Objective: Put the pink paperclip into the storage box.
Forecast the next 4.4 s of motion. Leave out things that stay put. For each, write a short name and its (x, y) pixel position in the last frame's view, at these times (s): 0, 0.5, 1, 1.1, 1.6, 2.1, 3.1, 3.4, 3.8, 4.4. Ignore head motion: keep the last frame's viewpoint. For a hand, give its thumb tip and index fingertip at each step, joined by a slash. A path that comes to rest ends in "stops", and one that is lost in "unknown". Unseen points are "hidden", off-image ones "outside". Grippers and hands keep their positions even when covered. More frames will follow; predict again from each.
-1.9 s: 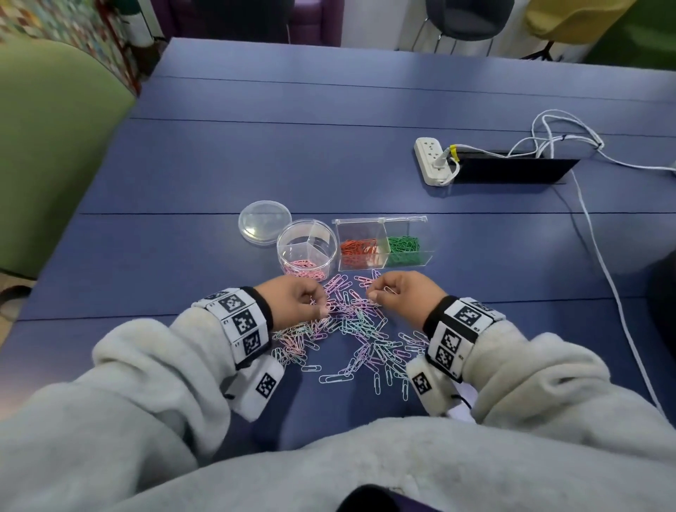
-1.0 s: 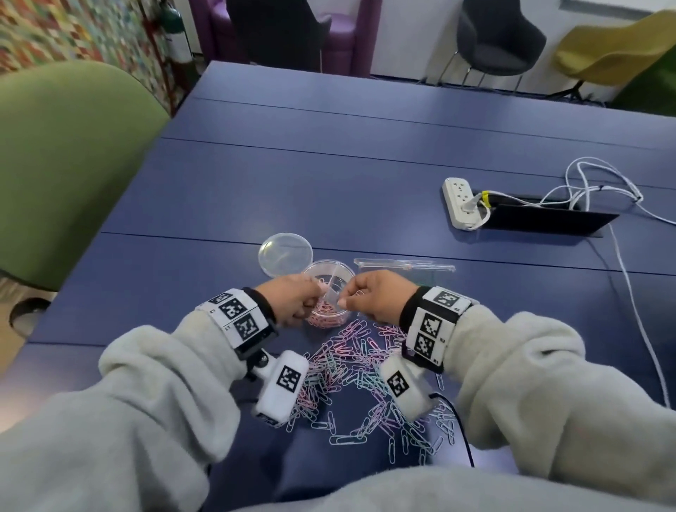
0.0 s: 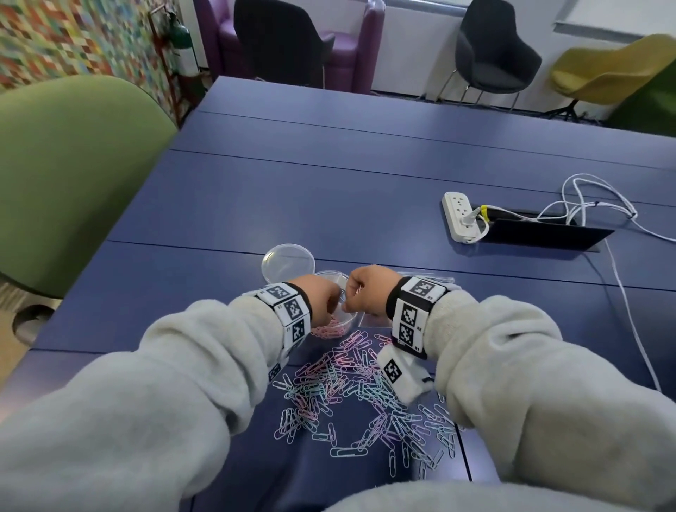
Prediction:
bunch of pink paperclips: (343, 308) (342, 291) (329, 311) (327, 316) hidden hidden hidden hidden hidden hidden
bunch of pink paperclips: hidden hidden hidden hidden hidden hidden hidden (382, 363) (389, 356) (399, 345)
left hand: (327, 311)/(334, 306) (320, 308)/(331, 287) (319, 305)/(332, 277) (318, 301)/(327, 276) (299, 349)/(300, 345) (327, 388)/(333, 357) (344, 357)/(341, 350) (344, 367)/(342, 360) (341, 376)/(338, 379) (315, 361)/(313, 358)
right hand: (343, 307)/(350, 297) (335, 305)/(327, 296) (340, 305)/(320, 301) (344, 301)/(323, 300) (392, 343)/(384, 345) (384, 391)/(365, 362) (377, 360)/(379, 363) (385, 367)/(380, 361) (392, 382)/(395, 383) (406, 359)/(396, 368)

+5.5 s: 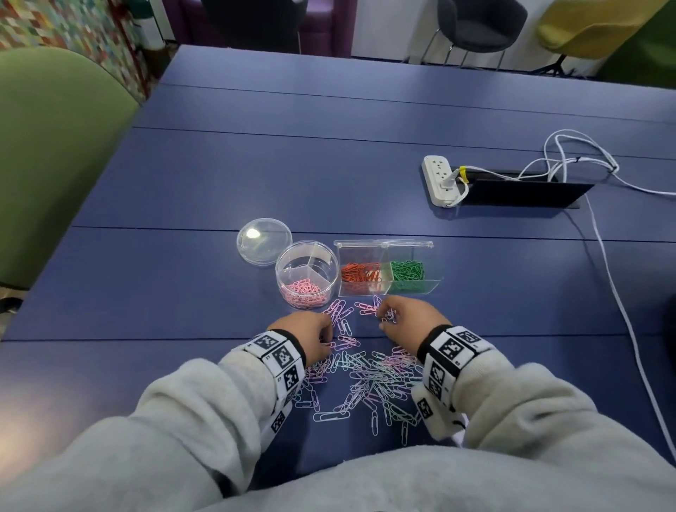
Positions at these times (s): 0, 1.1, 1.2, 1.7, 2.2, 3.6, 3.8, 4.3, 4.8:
bunch of pink paperclips: (388, 317) (365, 332) (366, 333) (397, 303) (419, 318) hidden (373, 326) (368, 321) (385, 309)
left hand: (332, 344)/(330, 336) (305, 323)/(303, 327) (305, 324)/(303, 328) (315, 315)/(302, 330) (325, 322)/(308, 331) (321, 332)/(316, 326) (319, 333)/(312, 332) (318, 333)/(312, 337) (300, 313)/(300, 322)
right hand: (380, 321)/(378, 317) (371, 336)/(375, 336) (375, 336)/(378, 339) (392, 297)/(394, 310) (415, 304)/(418, 307) (390, 331)/(390, 334) (379, 326)/(379, 327) (377, 318)/(377, 324) (390, 307)/(388, 315)

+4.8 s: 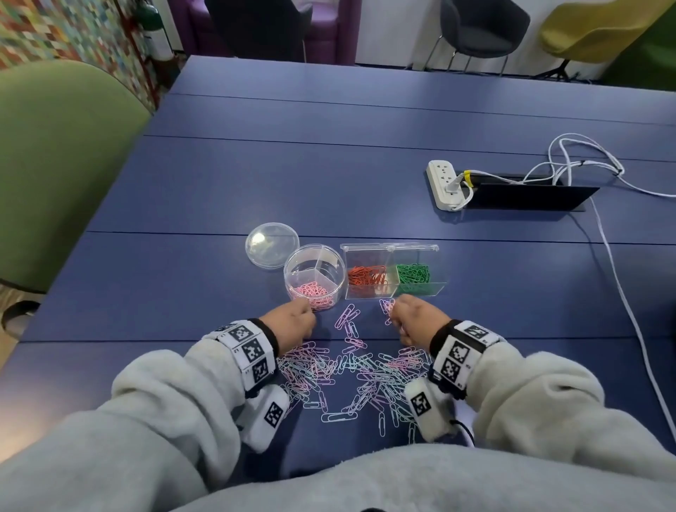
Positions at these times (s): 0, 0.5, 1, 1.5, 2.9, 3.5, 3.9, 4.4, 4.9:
bunch of pink paperclips: (392, 311) (433, 313) (398, 345) hidden hidden (416, 332) (402, 340) (336, 366) (355, 355)
left hand: (308, 315)/(308, 324) (290, 324)/(319, 323) (274, 349)/(266, 353) (293, 346)/(290, 341) (258, 334)/(275, 331) (297, 386)/(291, 367) (299, 377)/(290, 369) (289, 374)/(281, 357) (288, 369)/(281, 369)
right hand: (396, 309)/(394, 317) (424, 300)/(432, 314) (372, 323)/(370, 331) (334, 365)/(327, 352) (352, 371)/(347, 373) (400, 322)/(408, 327) (387, 323)/(393, 326) (334, 368)/(332, 366) (337, 370)/(338, 366)

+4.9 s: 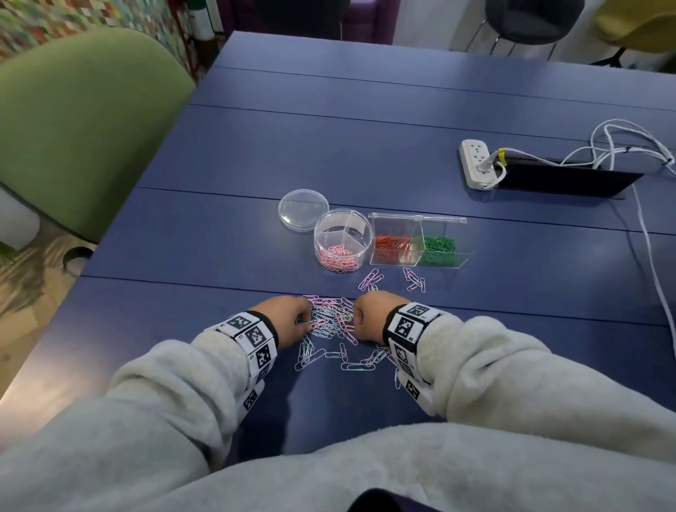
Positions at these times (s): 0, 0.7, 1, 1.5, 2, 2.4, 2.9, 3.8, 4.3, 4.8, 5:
bunch of pink paperclips: (377, 311) (407, 296) hidden hidden hidden (399, 303) hidden hidden (339, 316) (352, 310) (362, 281)
bunch of pink paperclips: hidden hidden hidden hidden hidden hidden hidden (307, 315) (322, 315) (322, 307) (325, 292)
left hand: (312, 321)/(306, 321) (320, 283)/(308, 299) (313, 298)/(314, 312) (330, 322)/(325, 313) (308, 286)/(305, 290) (305, 285)/(327, 297) (318, 309)/(315, 301) (308, 317)/(308, 313) (323, 312)/(324, 303) (321, 307)/(314, 308) (320, 276)/(312, 278)
right hand: (358, 325)/(359, 324) (410, 302)/(418, 293) (420, 291)/(413, 266) (344, 318)/(353, 314) (347, 297)/(358, 304) (397, 296)/(382, 292) (368, 311)/(350, 306) (350, 320)/(345, 319) (343, 314)/(342, 309) (357, 311)/(360, 314) (363, 282)/(371, 287)

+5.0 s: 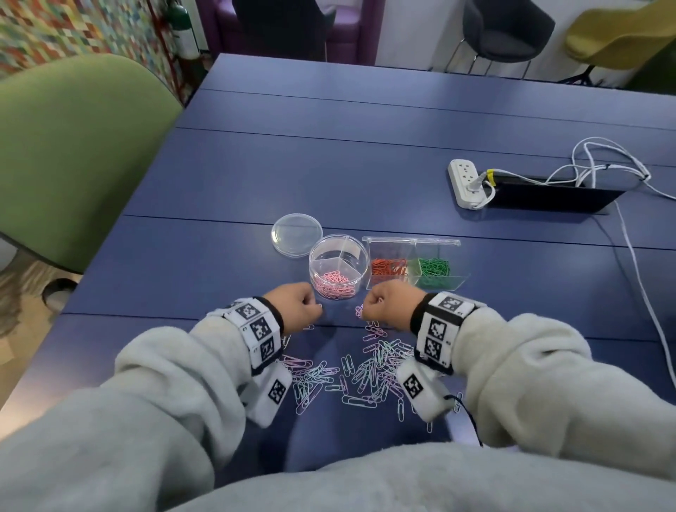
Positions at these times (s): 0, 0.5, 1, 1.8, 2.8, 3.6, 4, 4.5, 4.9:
bunch of pink paperclips: (360, 310) (353, 277) (346, 245) hidden hidden hidden hidden hidden hidden
bunch of pink paperclips: (322, 322) (326, 285) (330, 250) hidden hidden hidden hidden hidden hidden
left hand: (317, 305)/(309, 309) (337, 270)/(335, 260) (330, 267)/(338, 245) (294, 294)/(302, 285) (339, 269)/(332, 264) (415, 353)/(414, 350) (409, 339)/(410, 341) (398, 338)/(396, 336) (382, 337)/(393, 341)
right hand: (361, 311)/(369, 316) (342, 270)/(350, 266) (351, 262)/(341, 251) (382, 268)/(371, 269) (433, 344)/(427, 338) (420, 341)/(429, 341) (460, 334)/(452, 327) (437, 359)/(445, 357) (452, 355)/(449, 356)

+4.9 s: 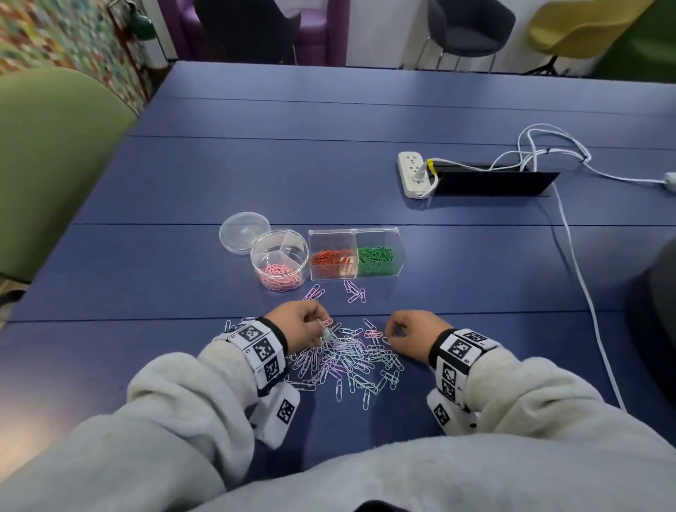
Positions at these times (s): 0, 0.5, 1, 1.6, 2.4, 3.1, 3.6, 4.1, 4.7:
pink paperclip: (373, 335) (371, 338) (378, 313) (397, 322) hidden hidden hidden hidden hidden
left hand: (320, 323)/(329, 326) (320, 323)/(314, 324) (295, 318)/(310, 304) (287, 283)/(297, 305) (355, 335)/(360, 329) (342, 337)/(347, 335) (343, 340)/(343, 344) (347, 341)/(350, 333) (333, 320)/(327, 320)
right hand: (389, 336)/(386, 337) (379, 337)/(379, 337) (383, 319)/(388, 316) (383, 297)/(391, 316) (372, 339)/(378, 340) (396, 322)/(415, 336) (398, 324)/(413, 332) (392, 321)/(407, 330) (374, 314)/(384, 314)

